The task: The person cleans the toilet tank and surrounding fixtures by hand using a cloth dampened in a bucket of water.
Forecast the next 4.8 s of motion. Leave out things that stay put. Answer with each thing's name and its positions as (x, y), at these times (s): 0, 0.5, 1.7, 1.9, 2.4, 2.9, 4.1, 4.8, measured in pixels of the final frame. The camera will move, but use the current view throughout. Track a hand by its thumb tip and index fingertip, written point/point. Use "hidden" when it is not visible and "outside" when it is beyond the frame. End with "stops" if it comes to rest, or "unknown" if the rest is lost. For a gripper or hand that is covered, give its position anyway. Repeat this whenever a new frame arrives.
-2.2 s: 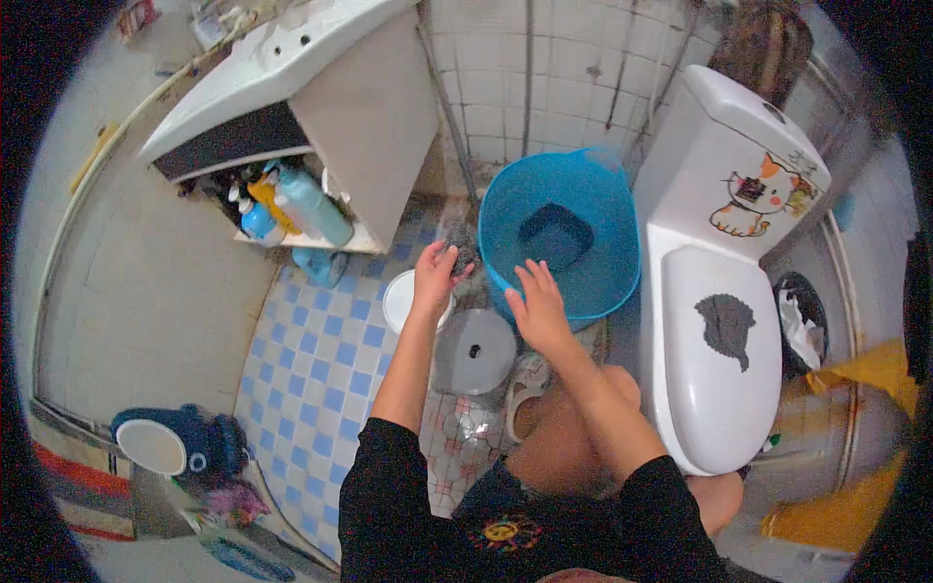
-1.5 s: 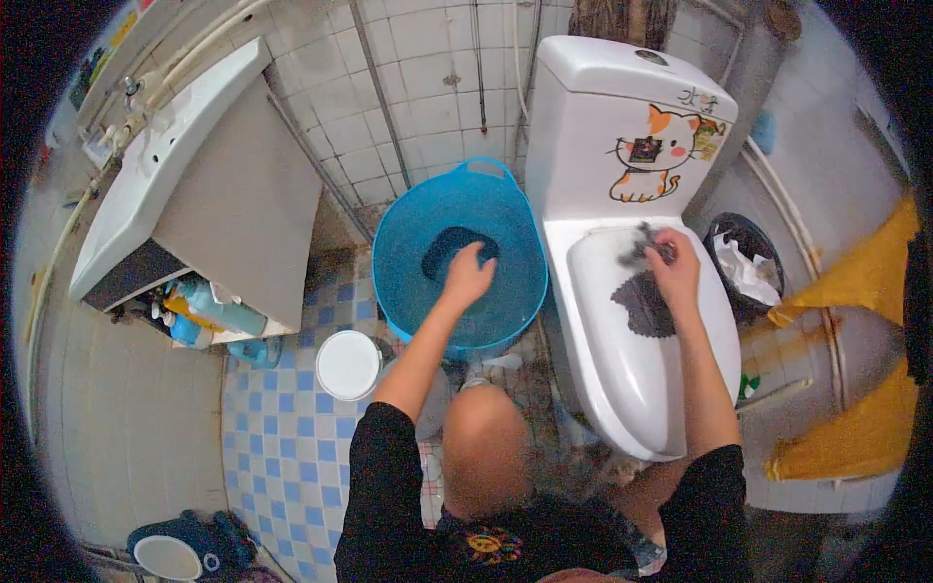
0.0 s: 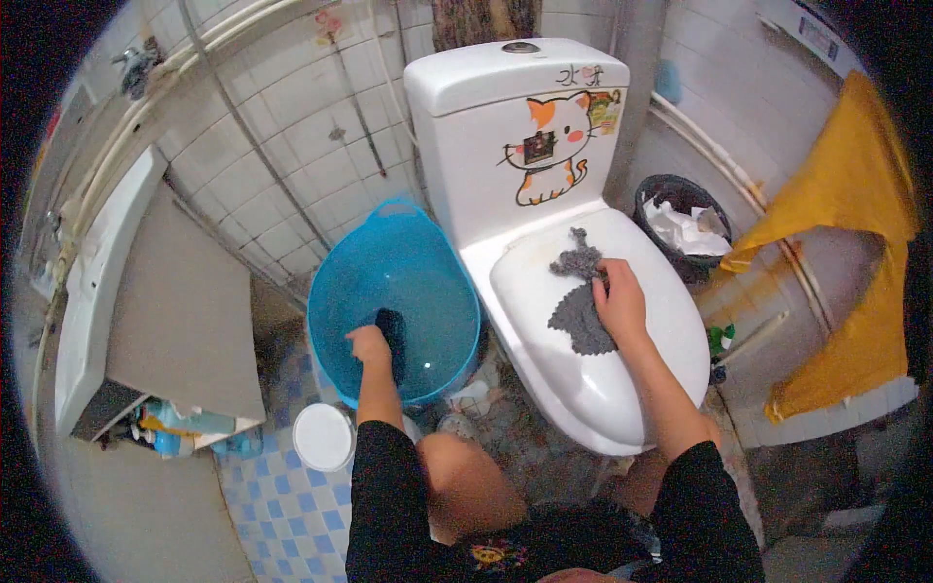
dark blue square water scoop: (388, 338) (401, 327) (538, 212) (569, 204) (519, 191) (401, 299) (397, 285) (397, 285)
gray steel wool scrubber: (577, 259) (584, 259) (589, 257) (584, 256) (593, 249) (593, 248) hidden hidden
left hand: (369, 334)/(367, 333) (371, 338)/(373, 341) (485, 194)/(469, 195) (512, 187)/(501, 190) (453, 207)/(442, 190) (379, 323)/(383, 330) (603, 328)/(583, 290) (602, 328)/(584, 292)
right hand: (597, 281)/(603, 266) (600, 281)/(607, 267) (599, 281)/(605, 264) (596, 282)/(602, 264) (603, 278)/(609, 261) (607, 279)/(611, 258) (569, 263)/(566, 254) (574, 266)/(574, 260)

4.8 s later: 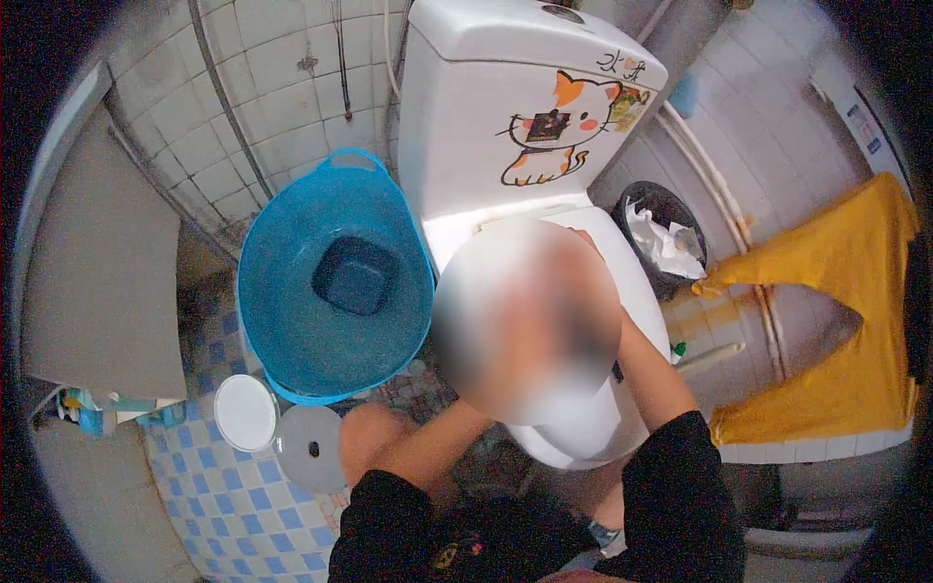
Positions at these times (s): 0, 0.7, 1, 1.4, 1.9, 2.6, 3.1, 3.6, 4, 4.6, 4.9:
right hand: (542, 259)/(542, 252) (539, 260)/(540, 254) (538, 249)/(537, 243) (534, 248)/(533, 242) (538, 255)/(540, 250) (547, 244)/(552, 208) (572, 279)/(546, 252) (544, 258)/(545, 248) (529, 246)/(536, 241) (520, 243)/(524, 241) (518, 244)/(521, 239)

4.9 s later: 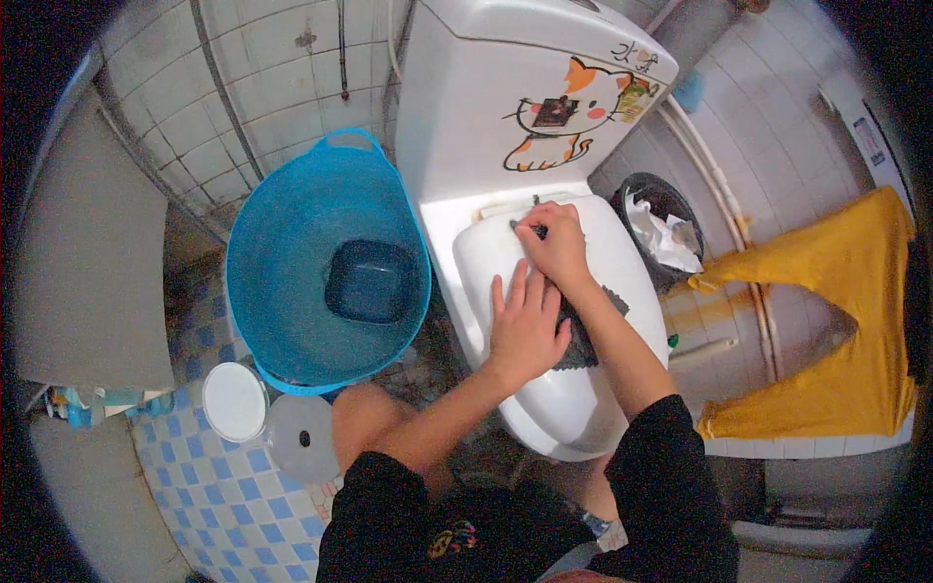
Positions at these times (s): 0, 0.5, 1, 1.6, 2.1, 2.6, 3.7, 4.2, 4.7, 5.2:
gray steel wool scrubber: (535, 227) (569, 214) (543, 225) (537, 221) (589, 223) (551, 225) (575, 213) (555, 225) (539, 229) (547, 219)
left hand: (565, 322)/(551, 288) (570, 323)/(557, 289) (562, 323)/(550, 287) (563, 323)/(553, 289) (552, 317)/(530, 276) (552, 322)/(533, 281) (564, 326)/(548, 282) stops
right hand: (521, 230)/(524, 225) (550, 219)/(554, 214) (528, 229)/(530, 226) (522, 227)/(526, 223) (573, 225)/(577, 226) (532, 235)/(534, 233) (558, 217)/(566, 218) (539, 231)/(542, 228) (530, 235)/(533, 226) (530, 234)/(529, 223)

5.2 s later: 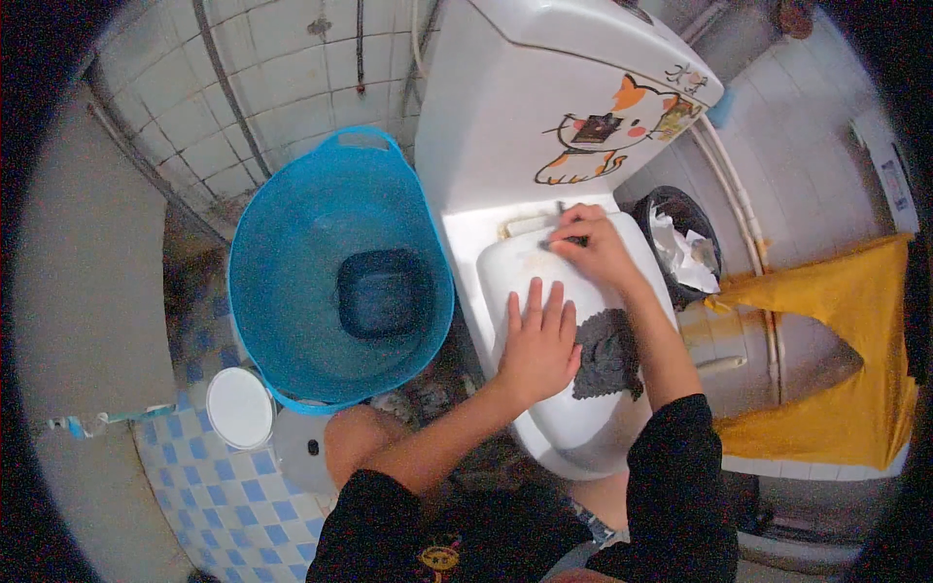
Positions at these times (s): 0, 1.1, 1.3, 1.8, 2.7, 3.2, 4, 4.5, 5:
gray steel wool scrubber: (570, 238) (578, 243) (560, 248) (551, 245) (558, 232) (561, 237) stops

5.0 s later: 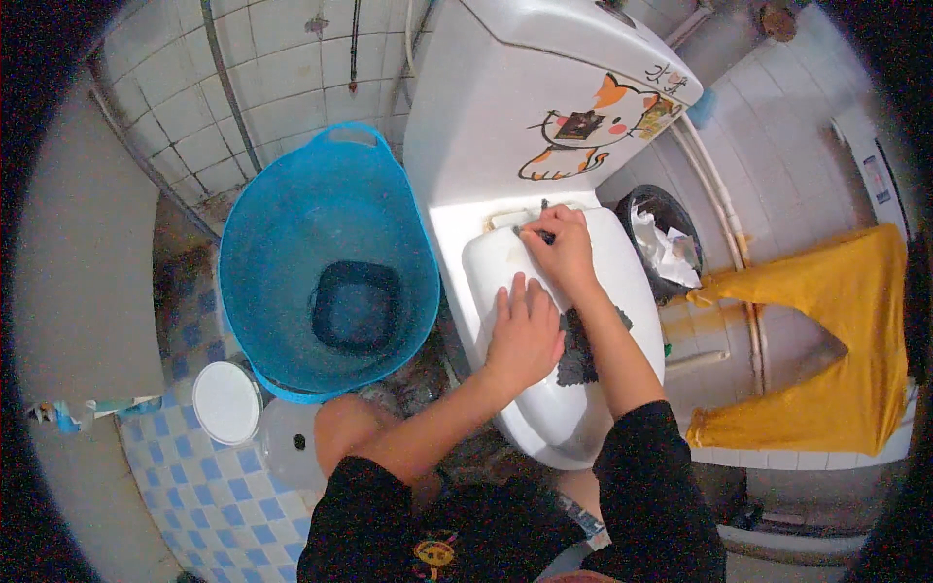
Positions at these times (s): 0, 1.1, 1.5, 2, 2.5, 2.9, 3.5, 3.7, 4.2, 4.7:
gray steel wool scrubber: (542, 232) (549, 273) (542, 259) (540, 262) (534, 254) (529, 256) (517, 252) (543, 248) (565, 247) (566, 248)
right hand: (525, 238)/(528, 232) (530, 277)/(534, 272) (527, 267)/(529, 259) (523, 268)/(526, 261) (517, 263)/(519, 255) (515, 264)/(516, 257) (502, 261)/(505, 252) (529, 255)/(528, 245) (553, 257)/(549, 245) (552, 259)/(549, 246)

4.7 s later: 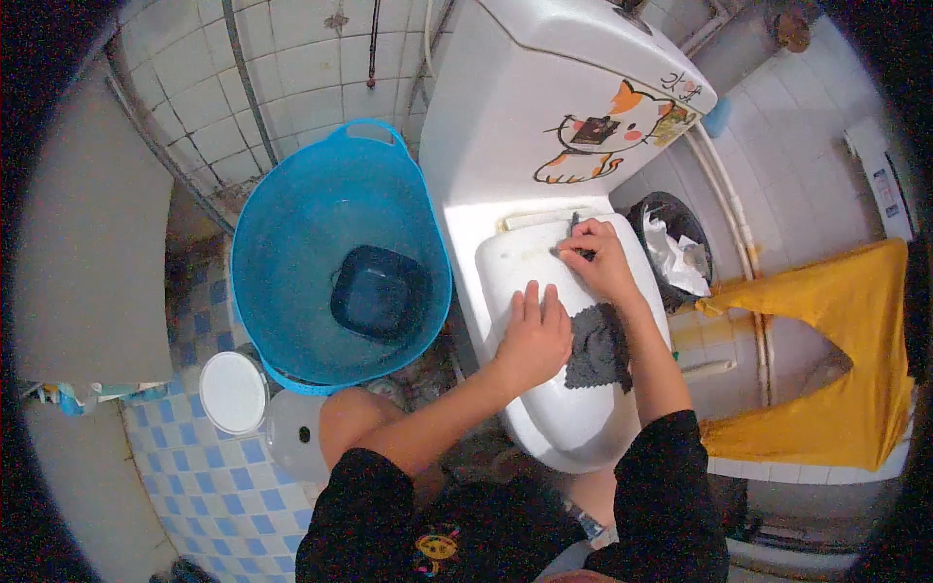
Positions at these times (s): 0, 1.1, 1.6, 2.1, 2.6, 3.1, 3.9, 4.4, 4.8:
gray steel wool scrubber: (579, 249) (529, 257) (559, 261) (561, 257) (563, 247) (563, 236) (562, 242) (557, 228) (555, 234)
right hand: (565, 259)/(562, 246) (515, 267)/(515, 257) (544, 263)/(547, 260) (546, 260)/(548, 255) (547, 249)/(553, 245) (552, 237)/(557, 238) (548, 241)/(553, 243) (545, 229)/(551, 233) (540, 235)/(550, 238)

